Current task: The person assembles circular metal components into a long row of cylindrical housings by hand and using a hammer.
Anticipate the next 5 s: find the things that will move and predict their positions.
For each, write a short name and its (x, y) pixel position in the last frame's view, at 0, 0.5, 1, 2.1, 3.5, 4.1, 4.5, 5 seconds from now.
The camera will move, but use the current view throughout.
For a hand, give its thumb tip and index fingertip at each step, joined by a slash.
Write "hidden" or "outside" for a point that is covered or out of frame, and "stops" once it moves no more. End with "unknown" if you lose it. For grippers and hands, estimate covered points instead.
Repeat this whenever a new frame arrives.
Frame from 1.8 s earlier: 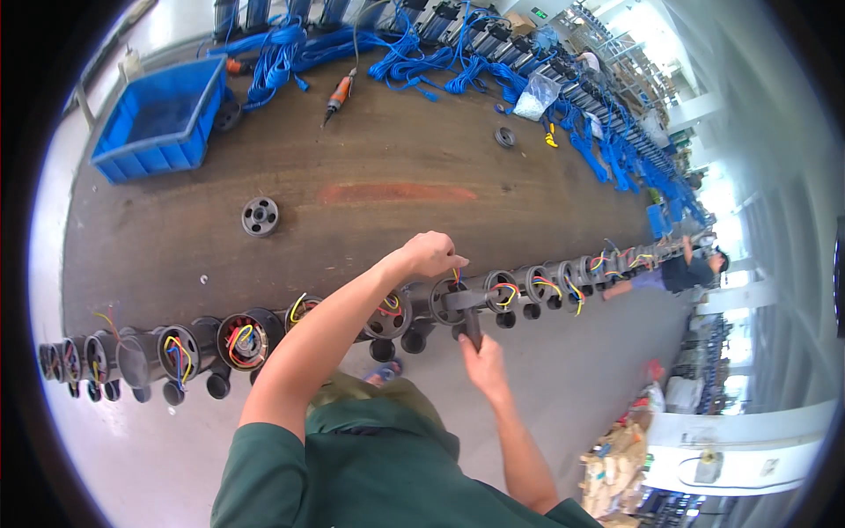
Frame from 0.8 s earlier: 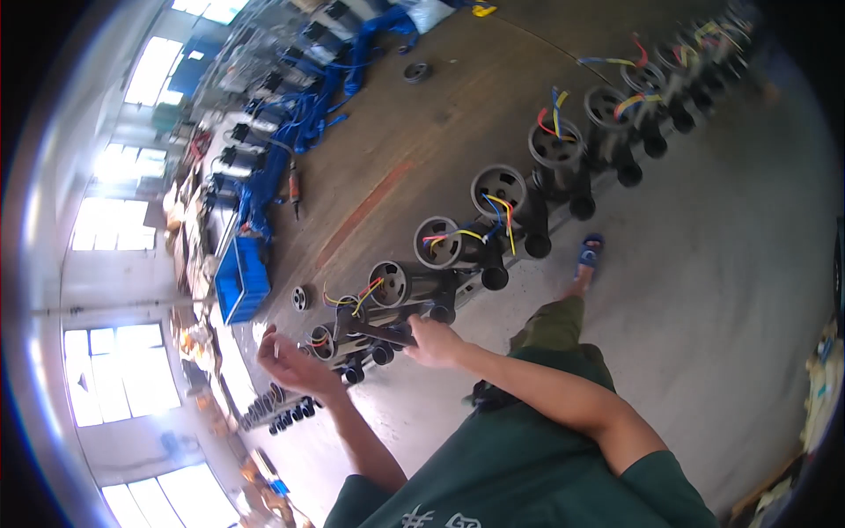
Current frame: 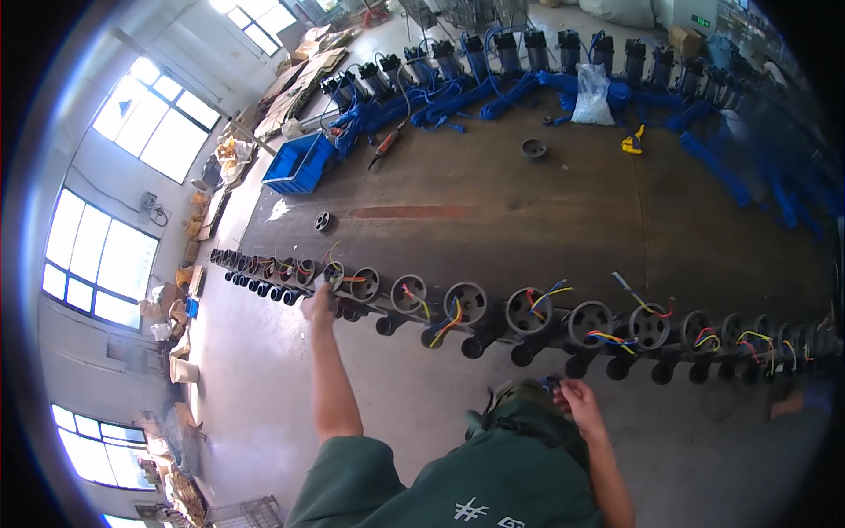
hammer: (321, 286) (388, 286) (390, 297) stops
left hand: (316, 289)/(313, 299) (395, 302)/(389, 285) (461, 337)/(453, 332) unknown
right hand: (560, 389)/(556, 386) (647, 435)/(645, 433) (640, 468)/(638, 466) (676, 514)/(674, 512) (840, 283)/(840, 284) unknown

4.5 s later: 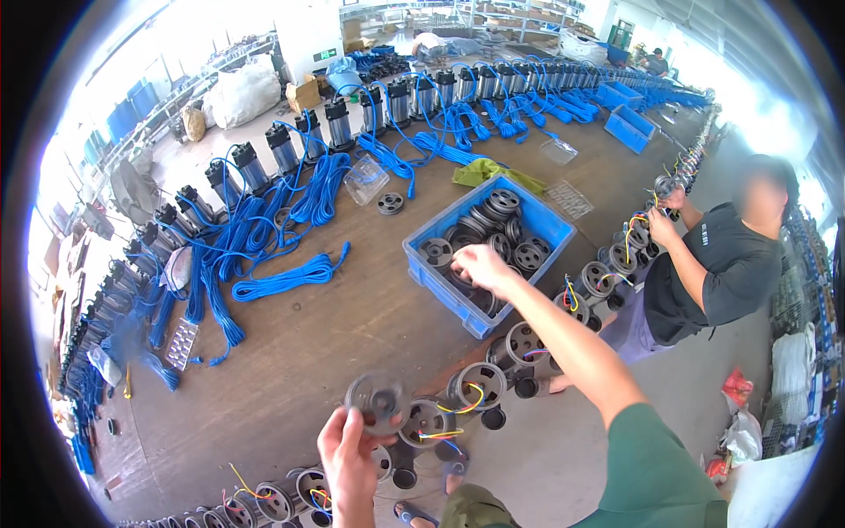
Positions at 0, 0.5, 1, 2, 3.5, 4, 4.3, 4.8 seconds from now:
round metal cap with holes: (378, 403) outside outside hidden hidden hidden hidden hidden
round metal cap with holes: hidden hidden (521, 198) (159, 482) outside hidden hidden hidden
left hand: (354, 413)/(370, 408) outside outside outside unknown
right hand: (461, 262)/(459, 268) (452, 243)/(461, 237) (467, 212)/(475, 213) unknown

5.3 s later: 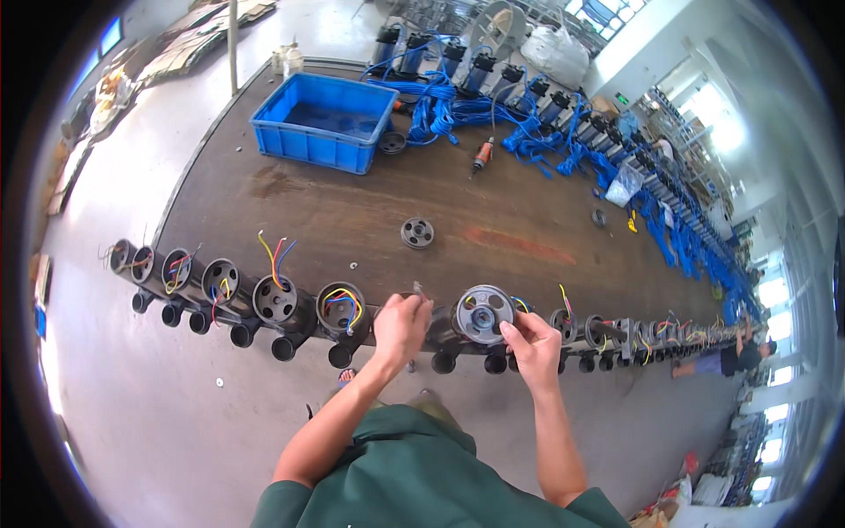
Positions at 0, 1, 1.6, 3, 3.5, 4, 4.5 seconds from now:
round metal cap with holes: (485, 314) (438, 312) (422, 308) hidden hidden (406, 312) (406, 312)
round metal cap with holes: hidden (417, 370) (417, 370) (417, 370) (417, 390) (502, 434) (533, 389)
left hand: (430, 307)/(424, 311) (422, 319)/(419, 296) (405, 308)/(392, 307) (364, 415)/(364, 406) (376, 420)/(374, 415) (456, 401)/(456, 396) (466, 312)/(461, 305)
right hand: (503, 325)/(505, 317) (466, 326)/(460, 319) (446, 321)/(447, 316) (411, 377)/(420, 377) (407, 384)/(421, 393) (486, 444)/(500, 428) (552, 384)/(527, 375)

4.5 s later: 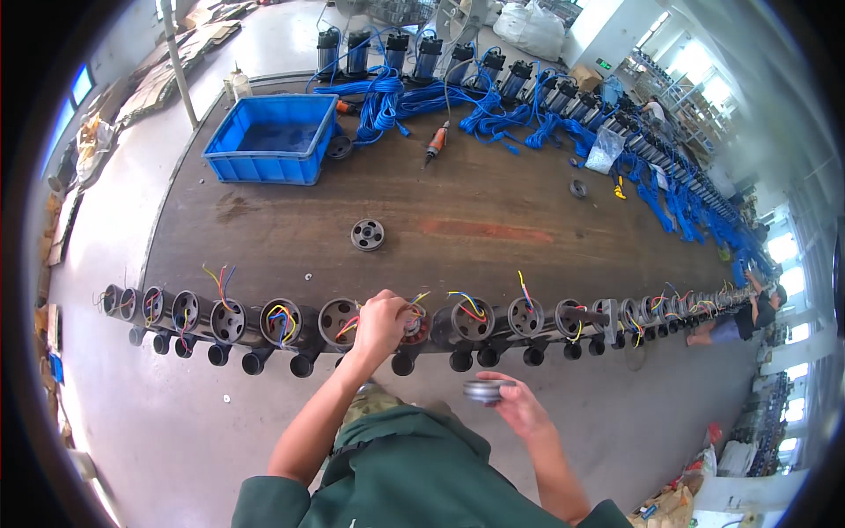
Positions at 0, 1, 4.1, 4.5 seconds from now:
hammer: (605, 318) (605, 318) (646, 330) (605, 338)
round metal cap with holes: (486, 391) (462, 311) (406, 318) (406, 318)
left hand: (410, 313)/(406, 306) (435, 311)/(441, 295) unknown
right hand: (508, 384)/(485, 374) (480, 305)/(465, 307) (625, 339)/(623, 331) (589, 343)/(581, 359)

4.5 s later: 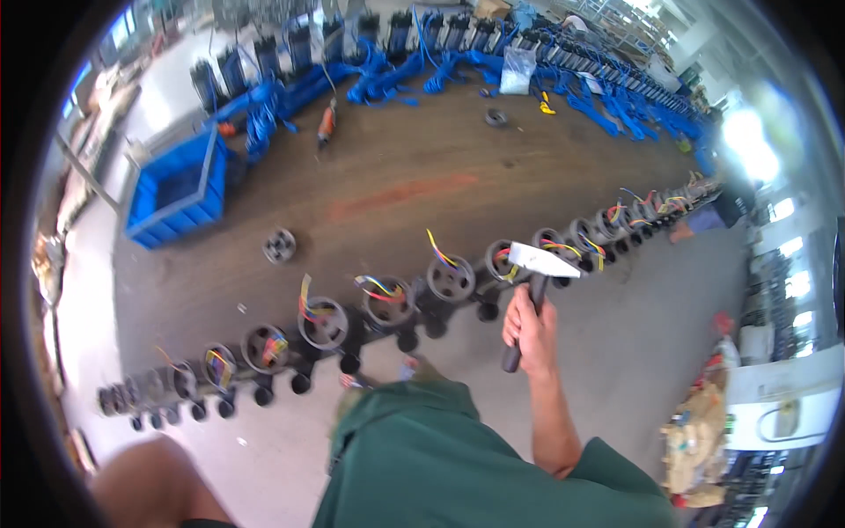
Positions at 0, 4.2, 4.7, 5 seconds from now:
hammer: (539, 277) (403, 332) (352, 331) (331, 326)
left hand: (70, 385)/(56, 349) (153, 521)/(88, 451) (318, 297)/(312, 293) (324, 280)/(323, 274)
right hand: (522, 288)/(519, 308) (409, 354)/(417, 352) (378, 354)/(391, 351) (364, 346)/(373, 340)

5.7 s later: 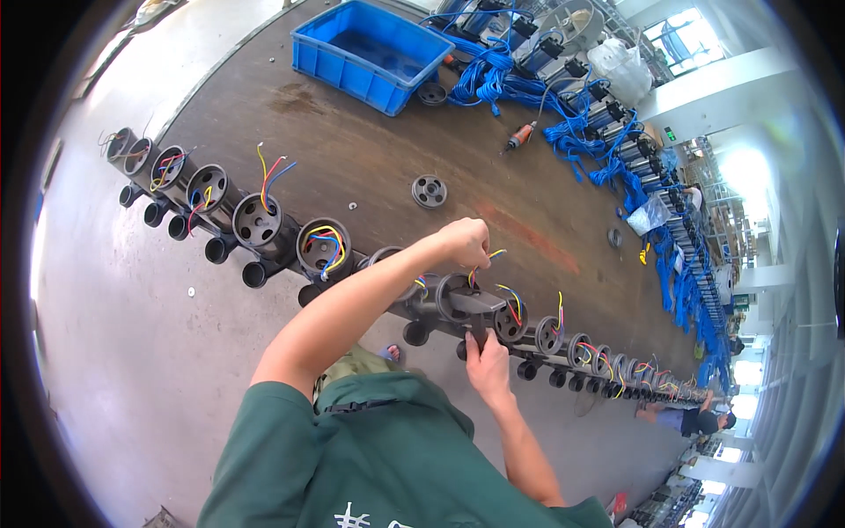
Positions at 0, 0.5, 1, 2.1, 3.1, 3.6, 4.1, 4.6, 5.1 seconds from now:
hammer: (477, 312) (480, 300) (496, 293) (483, 305) (497, 297) (493, 272) (439, 280) (425, 261) (442, 272)
left hand: (480, 266)/(475, 258) (477, 263)/(474, 259) (474, 260)/(473, 254) (476, 262)/(478, 252) (440, 317)/(432, 297) (418, 314)/(420, 302) (392, 340)/(386, 341) (403, 341)/(395, 340) (406, 307)/(375, 249)
right hand: (471, 334)/(477, 337) (477, 332)/(482, 336) (487, 326)/(488, 331) (476, 334)/(481, 339) (481, 329)/(482, 337) (479, 310)/(482, 313) (439, 317)/(446, 318) (432, 298)/(441, 291) (443, 313)/(449, 314)

